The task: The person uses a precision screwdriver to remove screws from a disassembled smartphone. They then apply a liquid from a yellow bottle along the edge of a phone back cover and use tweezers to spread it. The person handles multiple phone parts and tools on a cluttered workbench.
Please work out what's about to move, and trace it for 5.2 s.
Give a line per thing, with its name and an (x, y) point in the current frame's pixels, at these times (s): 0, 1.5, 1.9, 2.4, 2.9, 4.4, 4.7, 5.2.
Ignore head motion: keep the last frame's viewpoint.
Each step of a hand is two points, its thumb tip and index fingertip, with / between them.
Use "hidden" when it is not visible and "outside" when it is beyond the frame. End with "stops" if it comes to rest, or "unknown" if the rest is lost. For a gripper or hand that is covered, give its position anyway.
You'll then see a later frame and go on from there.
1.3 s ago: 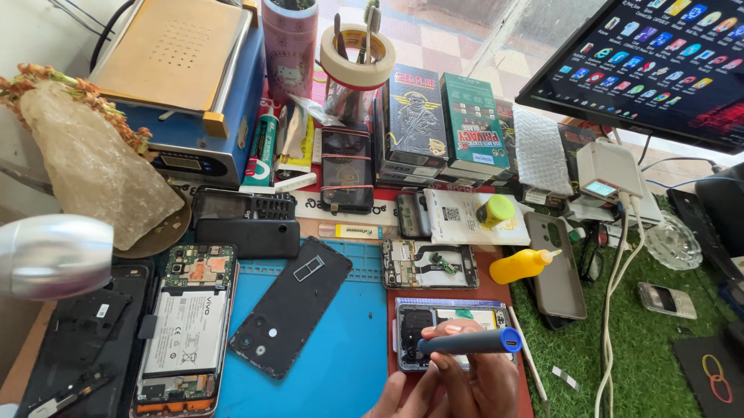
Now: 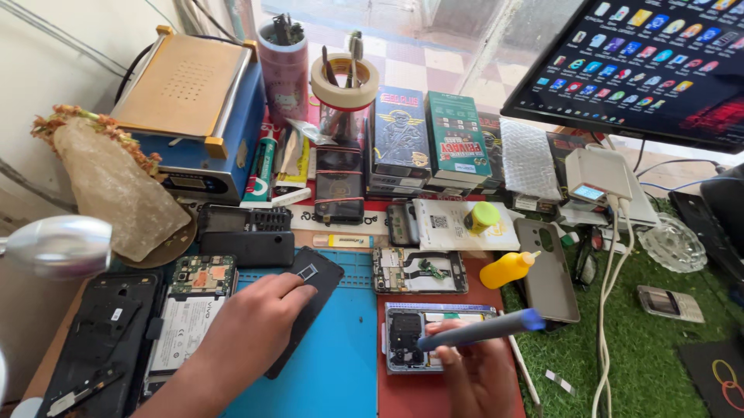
blue-grey precision screwdriver: (479, 331) outside outside outside outside (587, 337) (585, 337) (581, 334)
left hand: (286, 309)/(308, 291) (468, 409)/(467, 398) (463, 409)/(462, 390) (464, 415)/(462, 395) (466, 414)/(468, 400) (480, 412)/(473, 391) stops
right hand: (444, 350)/(457, 324) outside outside outside/(526, 414) (553, 411)/(526, 395) (542, 338)/(565, 323) (540, 338)/(564, 325) (535, 337)/(557, 321)

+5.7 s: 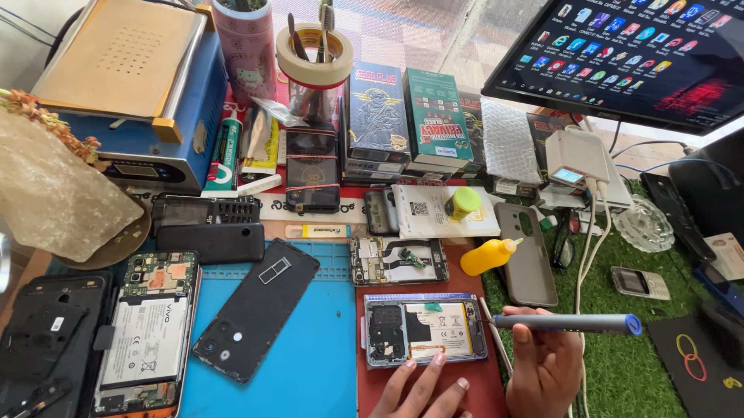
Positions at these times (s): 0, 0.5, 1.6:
blue-grey precision screwdriver: (565, 323) (560, 319) (593, 333)
right hand: (520, 329)/(542, 313) (515, 327)/(534, 310) (546, 335)/(568, 321)

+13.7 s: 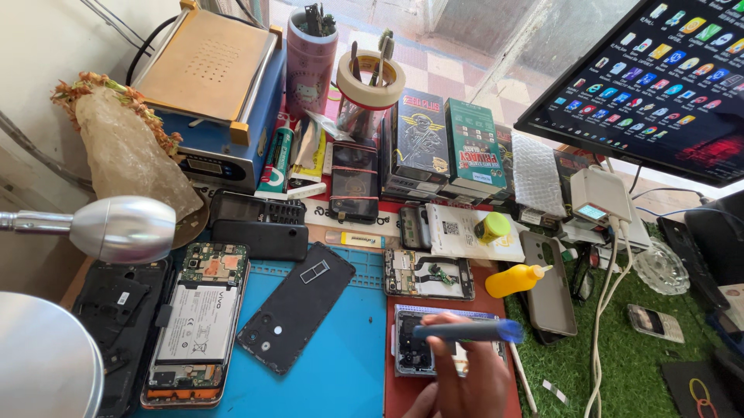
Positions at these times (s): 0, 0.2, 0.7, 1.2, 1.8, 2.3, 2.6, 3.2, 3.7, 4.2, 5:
blue-grey precision screwdriver: (467, 332) (579, 345) (559, 371) (571, 400) (610, 411) stops
black phone back cover: (296, 307) (296, 307) (296, 307) (296, 307) (296, 307) (296, 307) (296, 307) (296, 307) (296, 307) (296, 310) (441, 369)
silver SIM card tray: (314, 271) (314, 271) (314, 271) (314, 271) (314, 271) (314, 271) (314, 271) (323, 281) (373, 354) (368, 361) (368, 361)
right hand: (439, 340)/(447, 324) (538, 362)/(540, 327) (555, 394)/(572, 384) (556, 414)/(574, 410) (501, 392)/(525, 366) (434, 376)/(455, 331) (433, 376)/(455, 332) (439, 378)/(461, 332) (439, 378)/(459, 330) (436, 376)/(459, 331) (455, 398)/(451, 367)

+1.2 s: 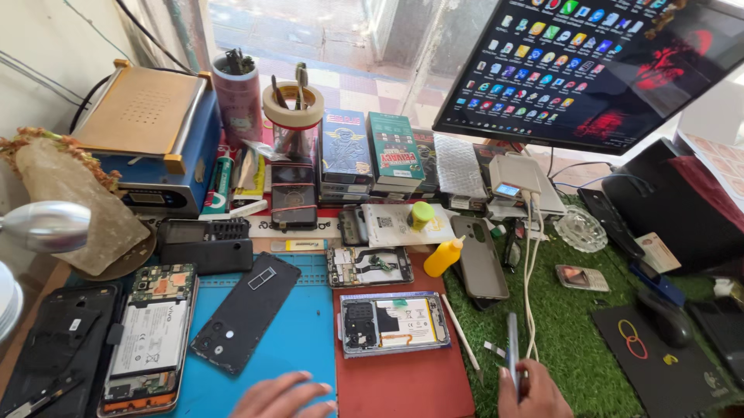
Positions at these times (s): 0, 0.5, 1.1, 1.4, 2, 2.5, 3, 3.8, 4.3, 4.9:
black phone back cover: (245, 313) (245, 313) (245, 313) (245, 313) (245, 313) (245, 313) (250, 316) (395, 348) (398, 370) (389, 381)
silver SIM card tray: (262, 278) (262, 278) (262, 278) (262, 278) (267, 282) (318, 337) (310, 342) stops
left hand: (313, 417)/(323, 404) (295, 392)/(301, 378) (303, 375)/(306, 368) (259, 317)/(255, 296) (261, 292)/(254, 289) (306, 345)/(295, 344) (247, 355)/(226, 294) (359, 373)/(359, 373) (367, 373)/(367, 380) (366, 384)/(363, 383)
right hand: (507, 372)/(522, 365) (439, 353)/(457, 326) (382, 352)/(398, 309) (385, 354)/(401, 312) (388, 353)/(405, 310) (389, 354)/(403, 309) (387, 353)/(403, 309) (407, 370)/(404, 346) (411, 382)/(400, 358) (400, 401)/(397, 377)

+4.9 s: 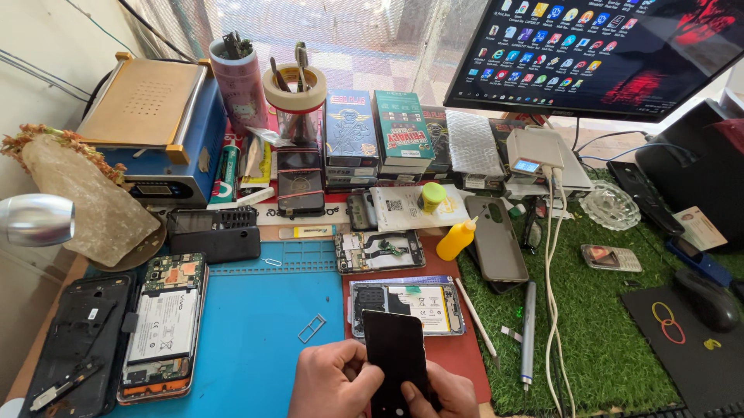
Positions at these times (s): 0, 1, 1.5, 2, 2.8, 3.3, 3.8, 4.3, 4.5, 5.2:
black phone back cover: (396, 366) (411, 358) (410, 358) (405, 352) (296, 358) (298, 357) (294, 350) (281, 352) stops
yellow squeeze bottle: (456, 240) (456, 240) (456, 240) (456, 240) (456, 240) (453, 241) (457, 331) (414, 376) (416, 372) (383, 367)
left hand: (370, 368)/(367, 367) (365, 355)/(379, 359) (377, 359)/(380, 359) (323, 340)/(324, 323) (280, 296)/(276, 276) (302, 400)/(298, 322) (302, 370)/(309, 353) (302, 384)/(286, 343) (311, 389)/(293, 332) (318, 389)/(284, 316)
right hand: (408, 386)/(405, 361) (424, 376)/(416, 349) (420, 375)/(412, 350) (419, 369)/(421, 331) (314, 371)/(313, 324) (445, 246)/(486, 224) (461, 338)/(464, 300) (415, 365)/(406, 355) (409, 386)/(417, 350) (364, 376)/(377, 339)

